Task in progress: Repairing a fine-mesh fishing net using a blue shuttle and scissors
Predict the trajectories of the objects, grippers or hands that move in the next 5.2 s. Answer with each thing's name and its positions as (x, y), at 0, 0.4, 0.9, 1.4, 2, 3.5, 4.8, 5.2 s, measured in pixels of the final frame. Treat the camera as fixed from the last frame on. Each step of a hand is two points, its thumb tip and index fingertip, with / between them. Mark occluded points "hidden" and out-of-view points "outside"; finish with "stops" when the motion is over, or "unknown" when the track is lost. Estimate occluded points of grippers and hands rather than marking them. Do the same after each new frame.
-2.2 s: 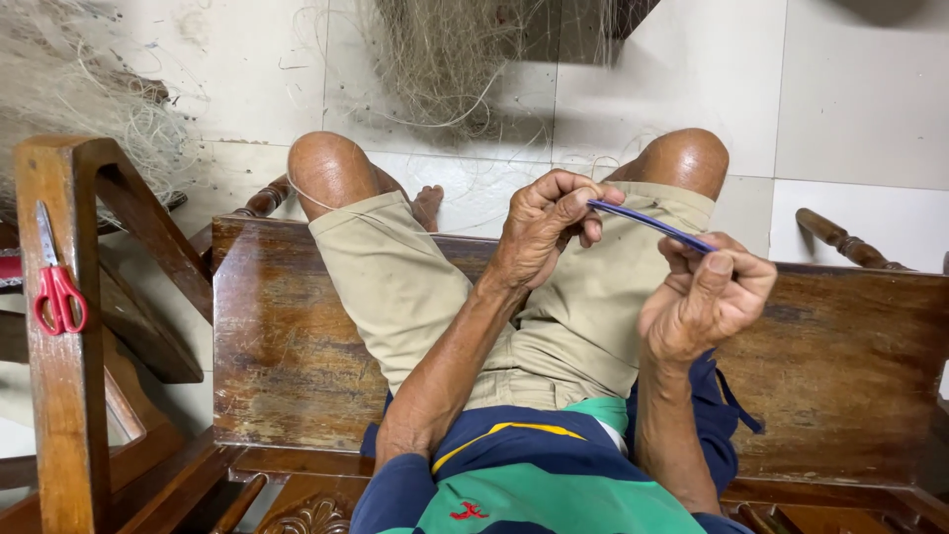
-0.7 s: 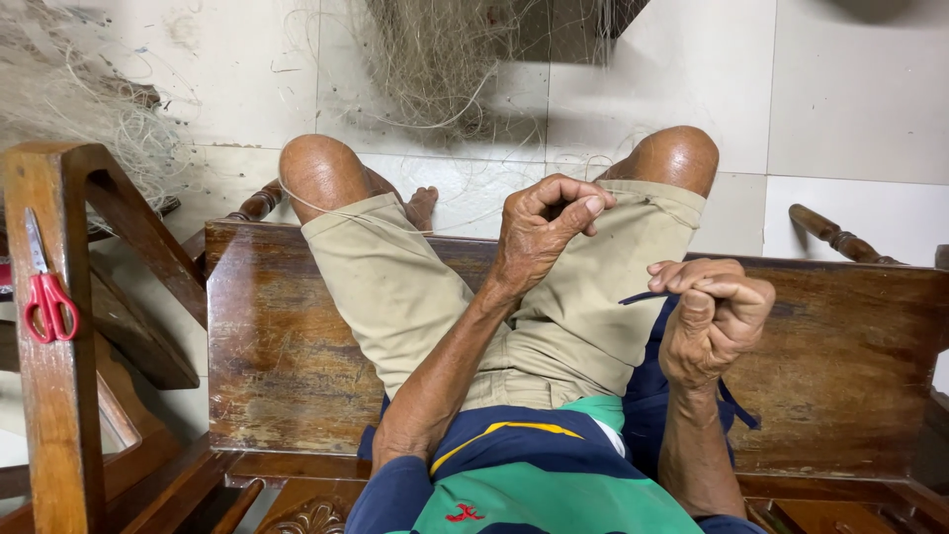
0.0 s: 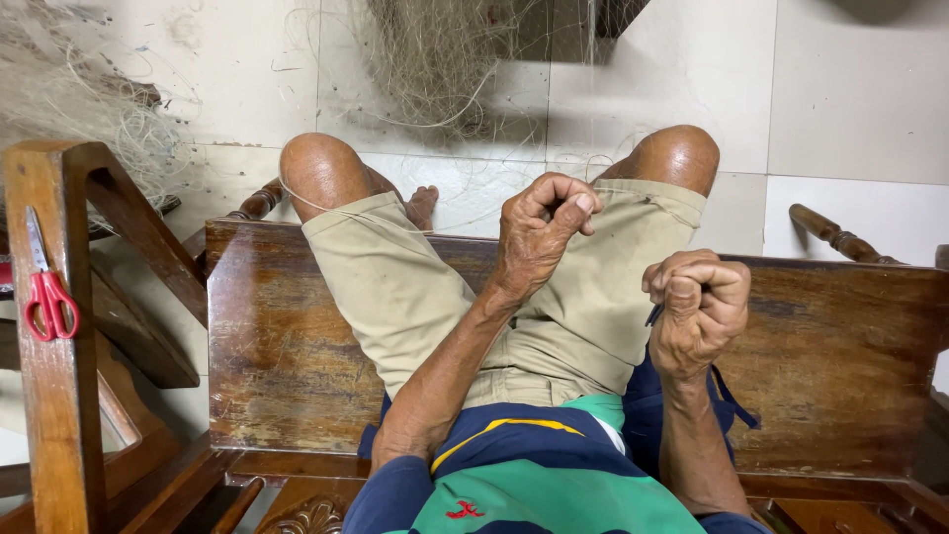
blue netting shuttle: (657, 310) (641, 296) (618, 272) (612, 255) (609, 271) (474, 195) (511, 325) (513, 328)
thin clear fishing line: (596, 197) (593, 191) (598, 196) (604, 234) (580, 184) (587, 192) (570, 202) (581, 200)
left hand: (590, 195)/(593, 199) (581, 191)/(588, 188) (598, 280)/(594, 247) (611, 265)/(619, 249) (613, 273)/(621, 261) (471, 204)/(480, 183) (524, 328)/(531, 317) (525, 330)/(532, 320)
right hand: (684, 275)/(678, 282) (694, 252)/(685, 254) (658, 254)/(650, 252) (628, 244)/(625, 246) (590, 176)/(581, 171) (605, 173)/(603, 184) (581, 196)/(574, 195) (596, 198)/(580, 190)

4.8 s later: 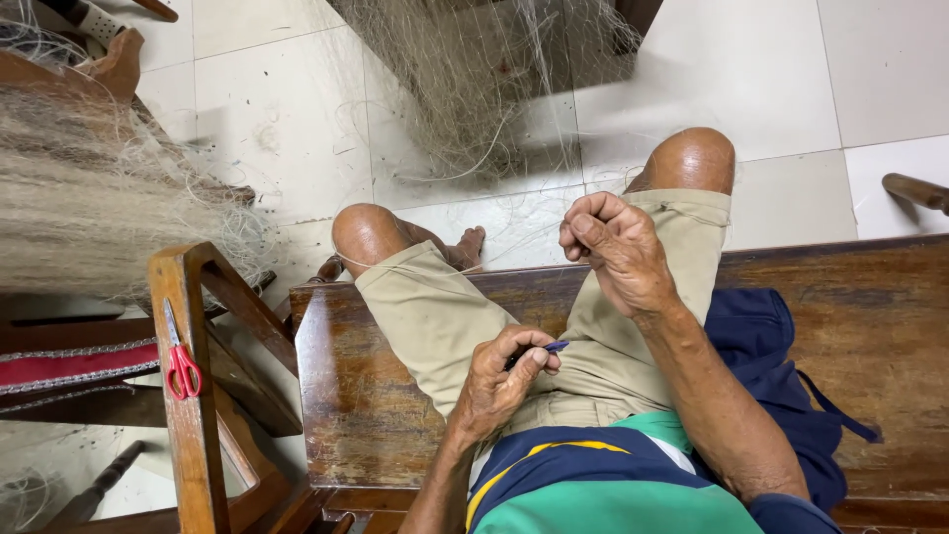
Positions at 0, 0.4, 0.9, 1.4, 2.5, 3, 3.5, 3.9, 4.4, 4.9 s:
blue netting shuttle: (531, 352) (533, 354) (530, 349) (541, 230) (580, 217) (565, 222) (563, 231) (567, 223) (605, 216) (609, 219)
thin clear fishing line: (566, 228) (576, 225) (577, 225) (581, 216) (591, 218) (584, 228) (582, 235) (599, 231) (627, 223) (628, 226)
left hand: (542, 353)/(549, 342) (544, 355)/(552, 345) (542, 347)/(550, 340) (524, 236)/(536, 229) (558, 198)/(559, 208) (546, 197)/(549, 212) (545, 206)/(541, 220) (542, 203)/(542, 221) (582, 197)/(578, 207) (587, 201)/(583, 209)
right hand: (575, 221)/(571, 222) (588, 221)/(575, 216) (583, 217)/(578, 222) (592, 213)/(594, 215) (598, 218)/(598, 222) (592, 225)/(593, 227) (590, 231)/(588, 235) (608, 228)/(605, 230) (639, 222)/(638, 222) (638, 225)/(639, 227)

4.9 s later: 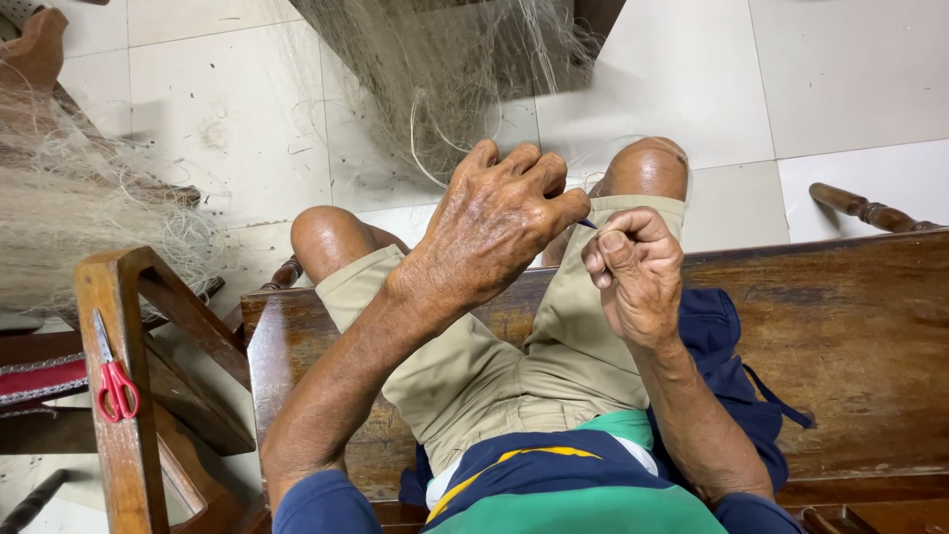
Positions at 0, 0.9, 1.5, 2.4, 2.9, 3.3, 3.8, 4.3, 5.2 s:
blue netting shuttle: (584, 223) (575, 242) (574, 255) (568, 270) (588, 282) (596, 283) (639, 392) (671, 474) (641, 446)
thin clear fishing line: (599, 230) (593, 250) (595, 254) (584, 259) (586, 259) (577, 237) (568, 267) (569, 262) (578, 260)
left hand: (563, 205)/(560, 213) (558, 215)/(555, 232) (565, 239)/(556, 252) (562, 246)/(546, 267) (568, 274)/(570, 269) (610, 306)/(614, 272) (652, 389)/(675, 398) (661, 461)/(680, 444) (638, 450)/(656, 442)
right hand: (609, 229)/(609, 231) (603, 247)/(602, 249) (599, 250)/(597, 257) (587, 260)/(588, 263) (596, 258)/(595, 263) (609, 254)/(602, 262) (576, 268)/(577, 266) (576, 255)/(568, 251) (615, 240)/(586, 252)

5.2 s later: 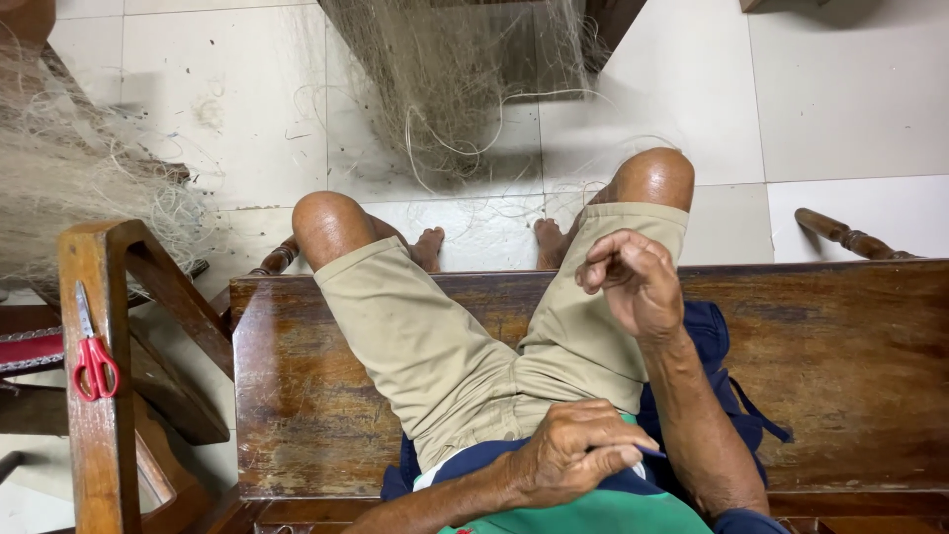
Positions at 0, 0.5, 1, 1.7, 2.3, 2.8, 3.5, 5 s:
blue netting shuttle: (641, 449) (640, 465) (623, 456) (529, 348) (542, 308) (420, 260) (336, 277) (333, 302)
thin clear fishing line: (586, 264) (594, 247) (559, 204) (590, 199) (624, 263) (550, 277) (508, 271) (490, 260)
left hand: (638, 454)/(655, 447) (639, 466)/(655, 462) (632, 462)/(650, 458) (525, 320)/(539, 331) (556, 277)/(572, 268) (441, 248)/(449, 249) (357, 264)/(366, 268) (347, 294)/(353, 268)
right hand: (624, 247)/(594, 256) (603, 242)/(596, 258) (589, 191)/(565, 196) (623, 155)/(619, 156) (679, 245)/(666, 230) (648, 264)/(638, 259) (655, 260)/(684, 248) (524, 238)/(523, 203)

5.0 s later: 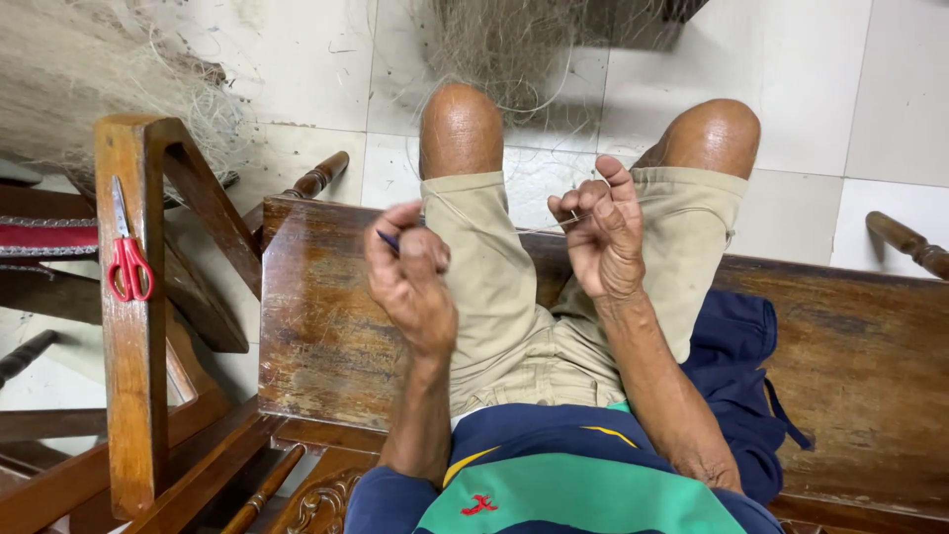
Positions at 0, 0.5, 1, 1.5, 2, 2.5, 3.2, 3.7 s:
blue netting shuttle: (393, 242) (530, 295) (588, 300) (606, 286) (641, 297) (699, 286) (827, 306) (851, 254)
thin clear fishing line: (564, 221) (597, 221) (596, 215) (591, 207) (604, 196) (603, 196) (636, 181) (629, 200)
left hand: (410, 236)/(416, 208) (554, 296)/(585, 275) (613, 306)/(629, 303) (615, 293)/(636, 286) (653, 298)/(674, 270) (626, 316)/(607, 255) (597, 160)/(601, 136) (558, 171)/(585, 158)
right hand: (600, 201)/(603, 161) (639, 188)/(620, 168) (633, 187)/(616, 169) (650, 222)/(613, 185) (638, 319)/(641, 296) (697, 294)/(685, 287) (819, 312)/(820, 301) (839, 265)/(840, 253)

